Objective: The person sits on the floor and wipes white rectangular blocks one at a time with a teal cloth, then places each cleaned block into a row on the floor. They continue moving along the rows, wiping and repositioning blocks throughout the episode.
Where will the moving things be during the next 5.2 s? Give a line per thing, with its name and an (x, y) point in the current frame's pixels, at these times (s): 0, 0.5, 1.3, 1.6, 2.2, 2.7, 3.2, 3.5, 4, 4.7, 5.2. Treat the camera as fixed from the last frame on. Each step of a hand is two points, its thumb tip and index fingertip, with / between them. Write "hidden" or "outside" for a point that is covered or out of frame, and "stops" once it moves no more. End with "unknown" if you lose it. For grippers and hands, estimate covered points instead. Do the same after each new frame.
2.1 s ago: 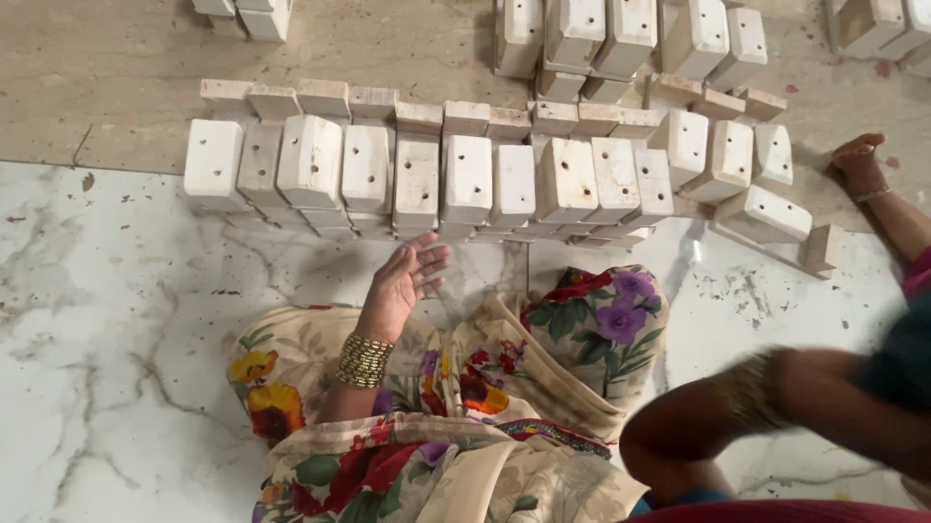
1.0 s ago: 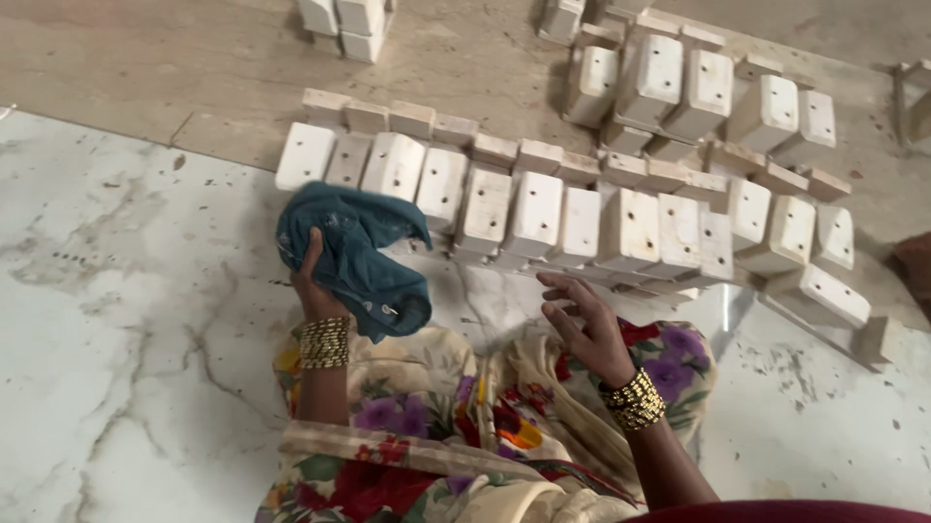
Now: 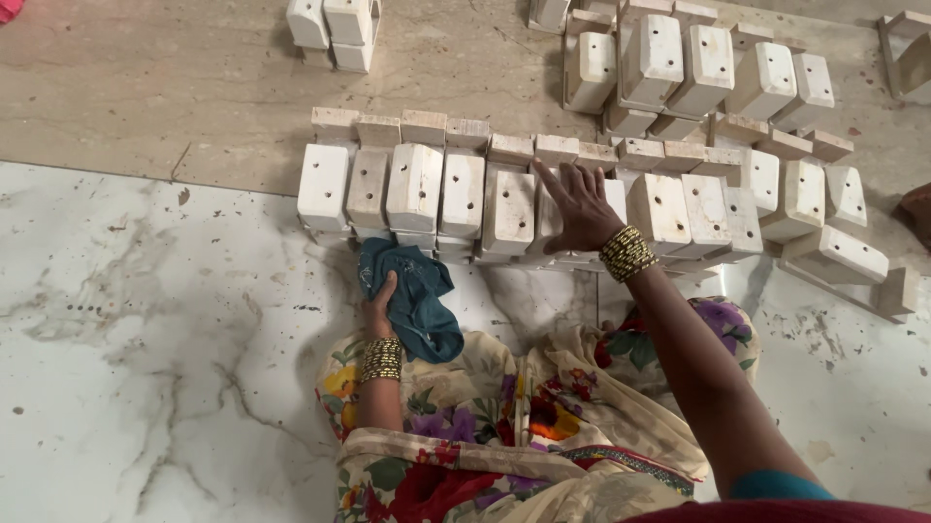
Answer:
teal cloth: (415, 296) (417, 295) (415, 295) (434, 299) (477, 193) (486, 217) (491, 206) (508, 207) stops
left hand: (394, 271)/(394, 264) (400, 268)/(400, 260) (398, 268)/(394, 262) (422, 277)/(422, 265) (515, 185)/(485, 163) (564, 192)/(523, 162) (554, 166)/(516, 146) (577, 185)/(547, 152) (580, 187)/(549, 155) (575, 189)/(543, 162) (571, 189)/(541, 161)
right hand: (545, 256)/(539, 162) (527, 262)/(521, 171) (523, 257)/(515, 170) (533, 285)/(534, 195) (584, 271)/(601, 182) (589, 230)/(603, 171) (627, 180)/(625, 167) (650, 183)/(664, 162) (683, 178)/(694, 162) (758, 175)/(761, 172) (734, 177)/(754, 171)

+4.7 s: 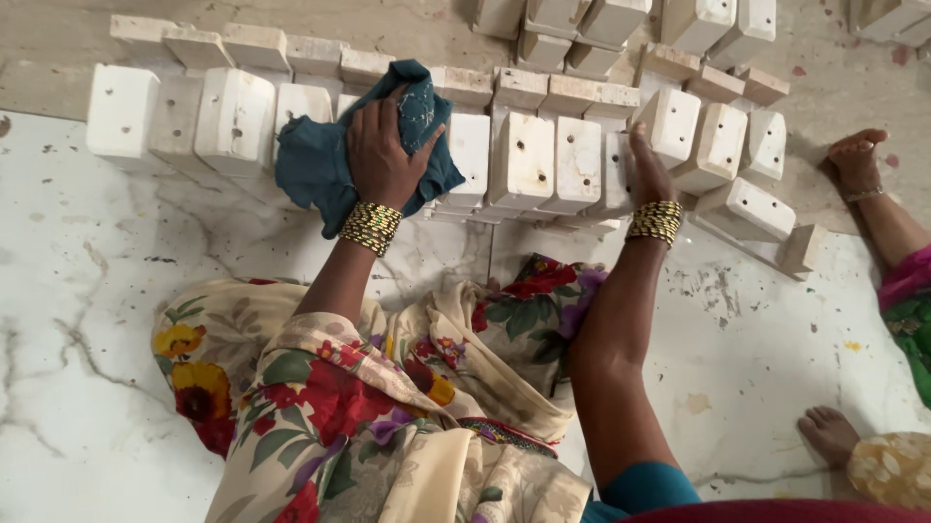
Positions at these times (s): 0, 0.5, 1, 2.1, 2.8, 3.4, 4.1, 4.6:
teal cloth: (361, 151) (363, 148) (412, 222) (125, 214) (168, 218) (229, 226) (351, 172) (358, 182)
left hand: (442, 126)/(402, 92) (440, 127)/(402, 91) (447, 196)/(424, 147) (100, 228)/(111, 224) (137, 214)/(155, 213) (195, 196)/(199, 185) (206, 173)/(142, 165) (228, 179)/(155, 152)
right hand: (656, 115)/(665, 112) (632, 117)/(658, 110) (450, 230)/(476, 145) (383, 169)/(405, 122) (393, 168)/(410, 132) (372, 163)/(393, 114) (377, 160)/(365, 89) (378, 163)/(376, 97)

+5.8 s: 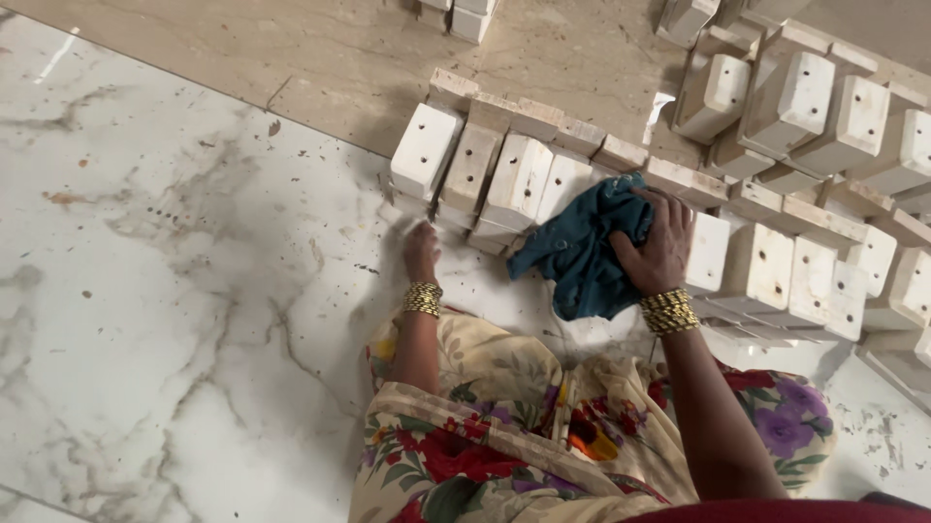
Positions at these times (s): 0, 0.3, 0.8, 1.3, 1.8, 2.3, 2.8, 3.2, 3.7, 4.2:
teal cloth: (585, 250) (558, 283) (589, 325) outside (618, 364) (622, 349) (656, 340) (629, 334) (608, 334) (603, 337)
cream-white wooden block with two holes: (762, 266) (762, 266) (762, 266) (762, 266) (762, 266) (762, 266) (744, 258) (761, 201) (437, 130) (416, 123)
left hand: (426, 212)/(424, 207) (462, 238)/(462, 240) (572, 299)/(603, 286) (543, 265)/(561, 258) (599, 331)/(607, 308) (682, 270)/(686, 216) (735, 321)/(793, 210) (744, 279)/(783, 148) (473, 184)/(428, 61) (437, 157)/(378, 104)
right hand: (616, 237)/(637, 191) (586, 307)/(588, 268) (597, 360)/(625, 297) (914, 433)/outside (667, 377)/(655, 336) (608, 304)/(631, 259) (560, 359)/(545, 318) (581, 351)/(555, 318) (561, 353)/(520, 327) (555, 359)/(518, 331)

